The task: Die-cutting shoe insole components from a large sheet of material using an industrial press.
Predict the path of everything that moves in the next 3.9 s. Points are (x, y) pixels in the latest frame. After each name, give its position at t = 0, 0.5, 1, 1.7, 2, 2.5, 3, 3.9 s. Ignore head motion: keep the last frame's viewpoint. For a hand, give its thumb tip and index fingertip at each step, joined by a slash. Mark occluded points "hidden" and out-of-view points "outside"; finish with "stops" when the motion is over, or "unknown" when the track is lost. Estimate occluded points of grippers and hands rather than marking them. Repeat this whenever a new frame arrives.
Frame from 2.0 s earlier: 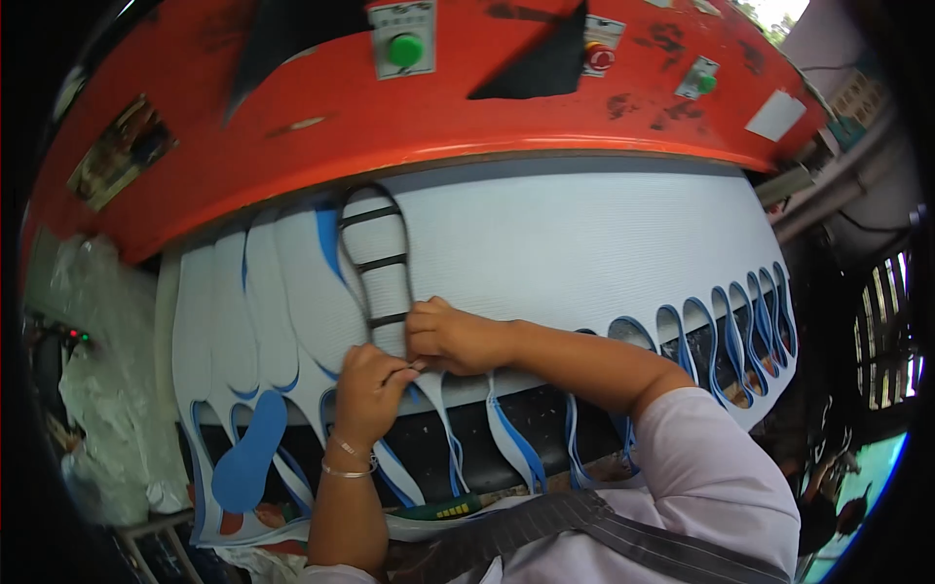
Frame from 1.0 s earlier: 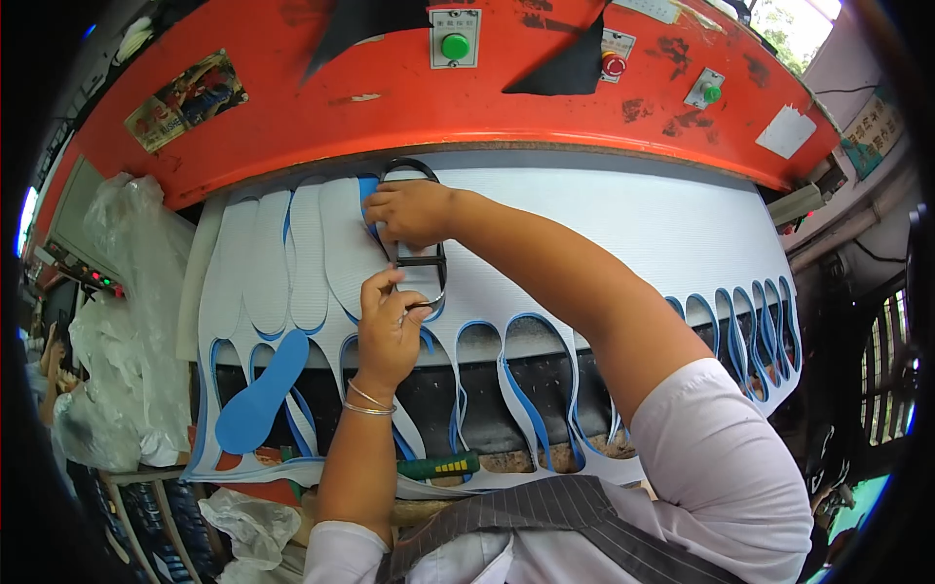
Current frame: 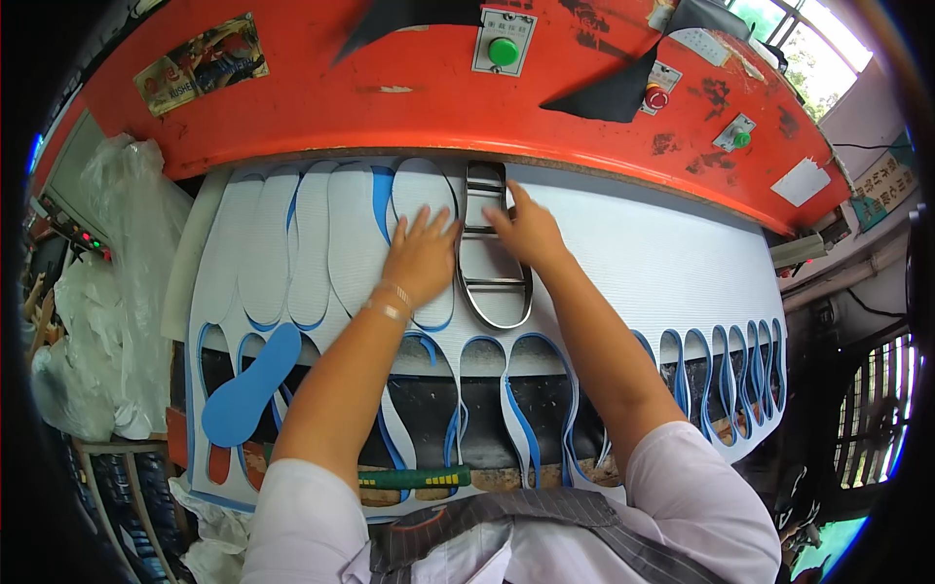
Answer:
metal insole-shaped cutting die: (492, 248) (483, 256) (483, 279) (480, 264) (479, 258) (477, 248) (455, 249) (622, 207)
large white and blue foam sheet: (504, 314) (506, 306) (524, 322) (478, 309) (475, 284) (496, 310) stops
white and blue cut insole: (425, 234) (417, 237) hidden hidden hidden (403, 240) stops
white and blue cut insole: hidden hidden hidden hidden hidden (472, 238) (472, 238) (461, 221)
left hand: (446, 250)/(455, 221) (434, 296)/(441, 264) (461, 181)/(451, 186) (517, 379)/(493, 388) (542, 359)/(518, 366) (494, 310)/(490, 300) (486, 310)/(480, 301) (485, 306)/(442, 260)
right hand: (489, 214)/(509, 191) (480, 334)/(499, 275) (784, 201)/(785, 193) (542, 407)/(558, 378) (567, 389)/(585, 363) (508, 309)/(502, 283) (498, 307)/(499, 303) (593, 148)/(587, 131)

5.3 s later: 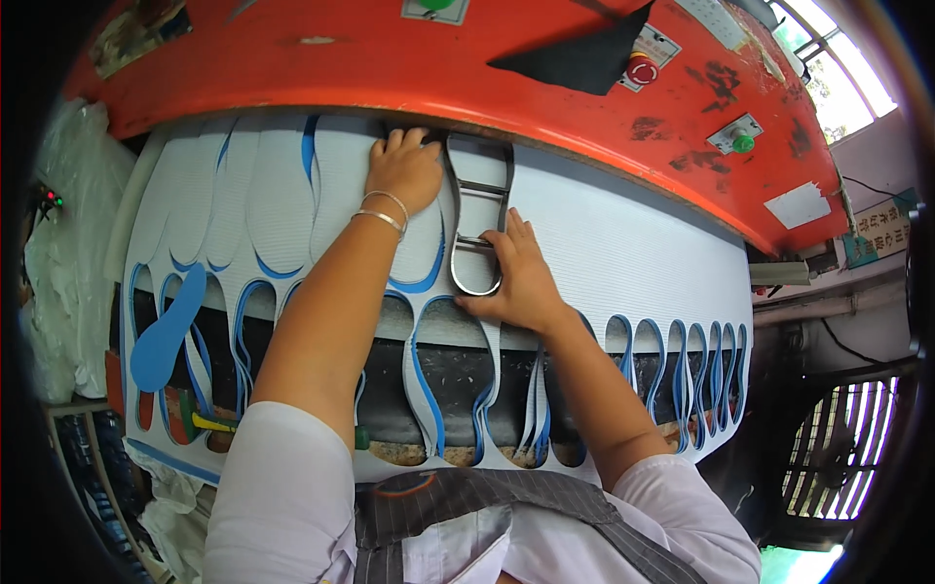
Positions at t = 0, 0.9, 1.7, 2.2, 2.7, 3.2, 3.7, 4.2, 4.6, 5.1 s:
metal insole-shaped cutting die: (479, 212) hidden (478, 235) (478, 315) (496, 291) (483, 189) (498, 188) (668, 237) (691, 268) (691, 268)
large white and blue foam sheet: (460, 292) (460, 292) (477, 315) (476, 357) stops
white and blue cut insole: (409, 219) hidden (399, 270) stops
white and blue cut insole: hidden hidden hidden (473, 287) (473, 287) (473, 287) (424, 200) (402, 148) (380, 149) (381, 179)
left hand: (429, 163)/(433, 149) (468, 292)/(440, 319) (473, 463)/(448, 464) (468, 388)/(464, 375) (479, 403)/(472, 394) (433, 265)/(426, 260) (433, 256)/(423, 220) (392, 226)/(367, 199) (370, 216)/(356, 190) (372, 264)/(354, 238)
right hand: (464, 298)/(486, 234) (720, 237)/(739, 219) (534, 463)/(557, 446) (478, 385)/(475, 380) (478, 404)/(489, 400) (431, 188)/(418, 167) (433, 180)/(433, 175) (584, 198)/(586, 203) (581, 309)/(606, 280) (591, 331)/(596, 311)

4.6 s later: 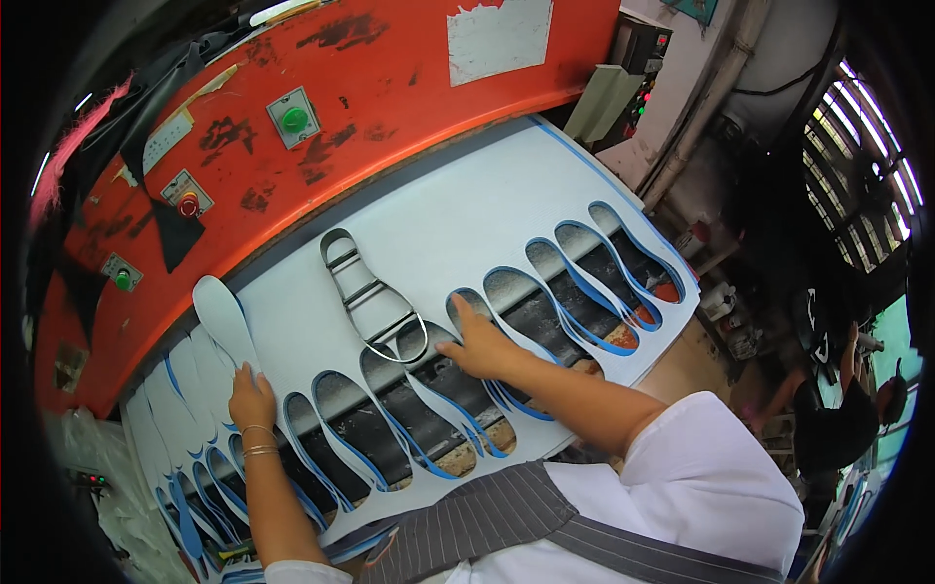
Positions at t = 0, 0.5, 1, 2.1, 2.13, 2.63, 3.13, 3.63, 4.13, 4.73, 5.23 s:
metal insole-shaped cutting die: (368, 296) (368, 296) (399, 315) (324, 361) (320, 364) (314, 349) (310, 335) (305, 321) (309, 325) (309, 329) (313, 336)
large white and blue foam sheet: (387, 336) (387, 336) (387, 336) (375, 389) (368, 389) (359, 434) (389, 418) (371, 367) (401, 347) stops
white and blue cut insole: (229, 333) (240, 354) (284, 351) (263, 346) stops
left hand: (259, 376)/(243, 364) (275, 410)/(258, 399) (298, 323)/(293, 300) (323, 356)/(319, 335) (315, 355)/(314, 338) (165, 379)/(177, 398) (426, 486)/(418, 482) (430, 505)/(413, 492) (361, 385)/(354, 379) (358, 389)/(352, 386) (356, 380)/(308, 353)
right hand: (440, 343)/(458, 295) (469, 353)/(470, 326) (481, 369)/(473, 313) (387, 384)/(367, 316) (379, 383)/(360, 309) (437, 82)/(467, 30) (493, 452)/(501, 425) (518, 460)/(503, 433) (373, 378)/(367, 371) (318, 325)/(294, 323) (276, 294)/(260, 297)

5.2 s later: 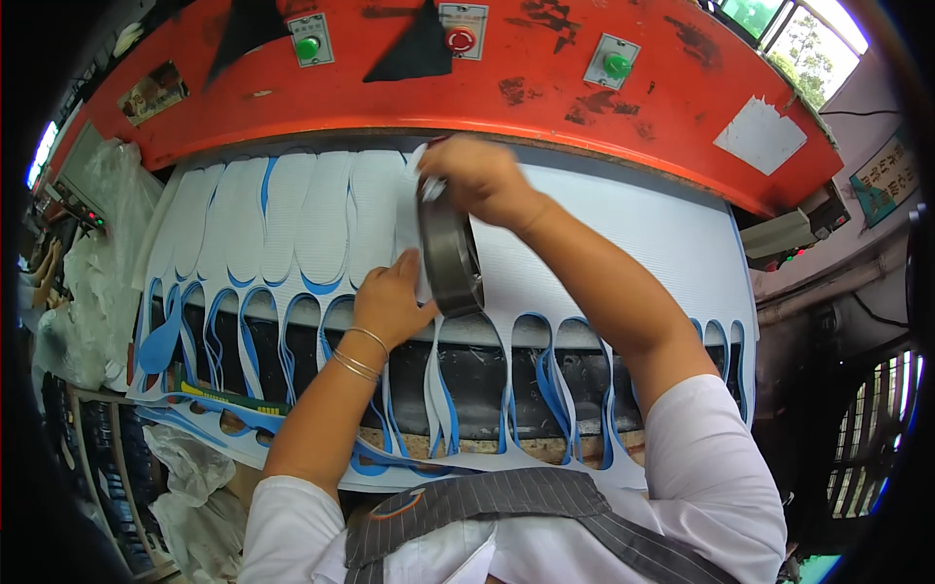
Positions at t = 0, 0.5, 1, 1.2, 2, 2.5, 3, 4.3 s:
metal insole-shaped cutting die: (449, 241) (560, 262) (554, 253) (505, 232) (484, 256) hidden hidden (463, 253)
large white and blue foam sheet: (475, 299) (475, 299) (475, 299) (475, 299) (450, 309) (459, 347) (462, 341) (469, 301)
white and blue cut insole: (415, 234) (432, 223) (437, 237) (440, 234) (426, 259) hidden hidden (413, 240)
left hand: (439, 304)/(410, 252) (456, 218)/(452, 198) (446, 204)/(451, 178) (451, 201)/(457, 176) (443, 234)/(443, 216) (248, 142)/(248, 175) (469, 425)/(454, 418) (463, 341)/(458, 335)
right hand: (442, 182)/(430, 173) (572, 252)/(593, 226) (560, 360)/(566, 294) (505, 319)/(521, 262) (488, 316)/(512, 237) (668, 180)/(678, 190) (532, 440)/(549, 427) (469, 344)/(470, 337)

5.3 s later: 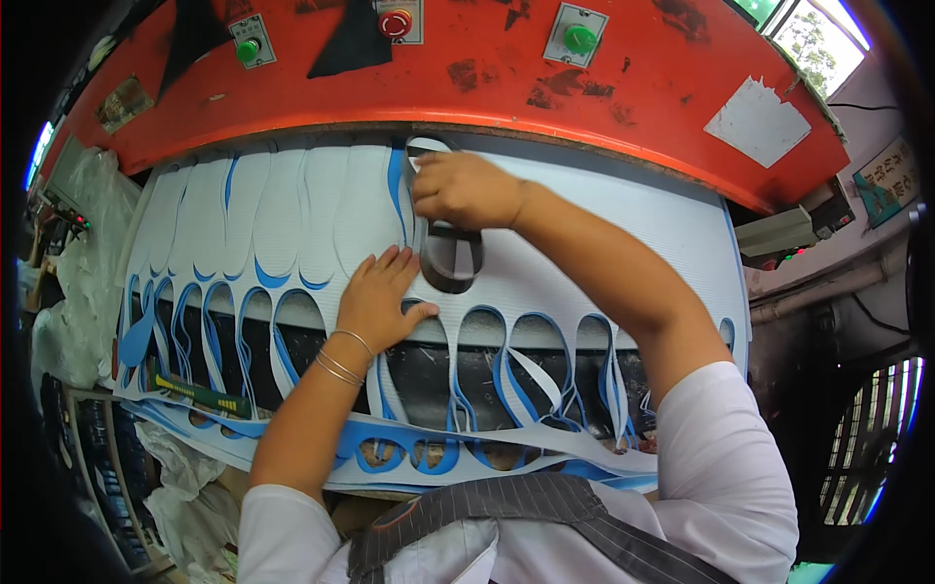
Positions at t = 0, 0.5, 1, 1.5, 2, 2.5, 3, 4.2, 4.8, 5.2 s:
metal insole-shaped cutting die: (446, 226) (649, 190) (509, 215) (489, 224) (505, 237) hidden hidden (452, 197) (510, 174) (514, 178)
large white and blue foam sheet: (438, 299) (438, 299) (438, 299) (434, 298) (439, 314) (439, 314) (448, 319) (618, 226) stops
white and blue cut insole: (443, 234) (411, 191) (441, 212) (438, 225) (411, 207) stops
left hand: (435, 310)/(410, 259) (448, 292)/(410, 261) (459, 187)/(462, 161) (442, 257)/(452, 228) (411, 205)/(414, 192) (176, 134)/(190, 167) (462, 459)/(439, 456) (463, 286)/(461, 279) (500, 242)/(492, 239) (527, 241)/(518, 207)
right hand: (433, 216)/(427, 212) (645, 154)/(635, 148) (513, 176)/(528, 168) (485, 312)/(504, 249) (526, 306)/(550, 213) (640, 134)/(671, 121) (564, 436)/(572, 424) (471, 293)/(476, 283) (486, 190)/(450, 157) (486, 174)/(486, 163)

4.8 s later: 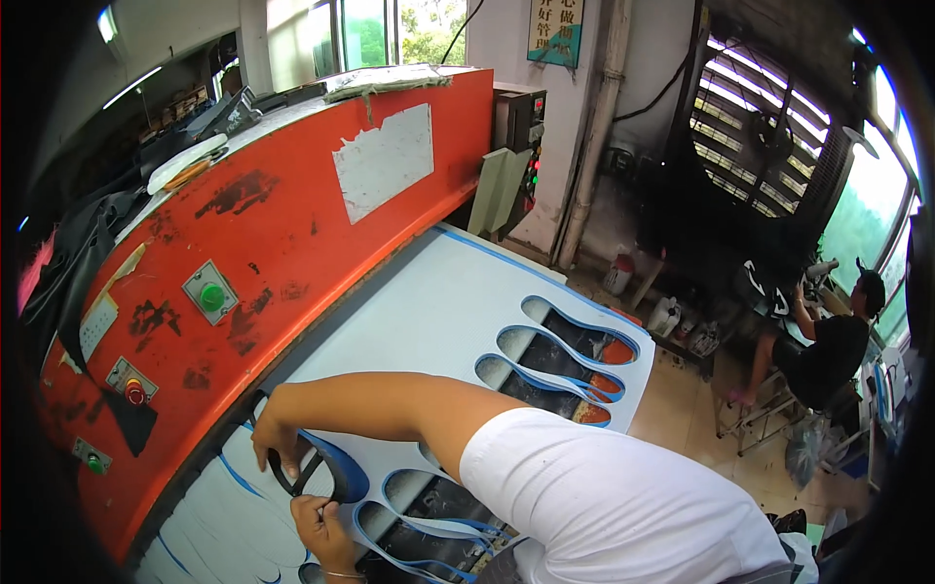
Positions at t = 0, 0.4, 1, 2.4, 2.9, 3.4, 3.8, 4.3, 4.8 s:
metal insole-shaped cutting die: (299, 460) (308, 445) (421, 370) (354, 466) (291, 450) (307, 451) (318, 452) (331, 453) (327, 463)
large white and blue foam sheet: (402, 372) (402, 372) (402, 372) (361, 538) (313, 542) (343, 529) (353, 503) (365, 507) (365, 507)
white and blue cut insole: (297, 464) (297, 464) (321, 453) (344, 490) hidden hidden hidden (310, 476) (310, 476)
left hand: (341, 509)/(335, 512) (352, 490)/(325, 478) (357, 459)/(334, 458) (317, 469)/(314, 464) unknown
right hand: (303, 478)/(267, 470) (293, 461)/(286, 454) (416, 346)/(420, 333) (412, 504)/(362, 460) (219, 390)/(224, 363) (467, 489)/(475, 462) (457, 481)/(474, 449) (401, 469)/(387, 462) (397, 484)/(390, 482)

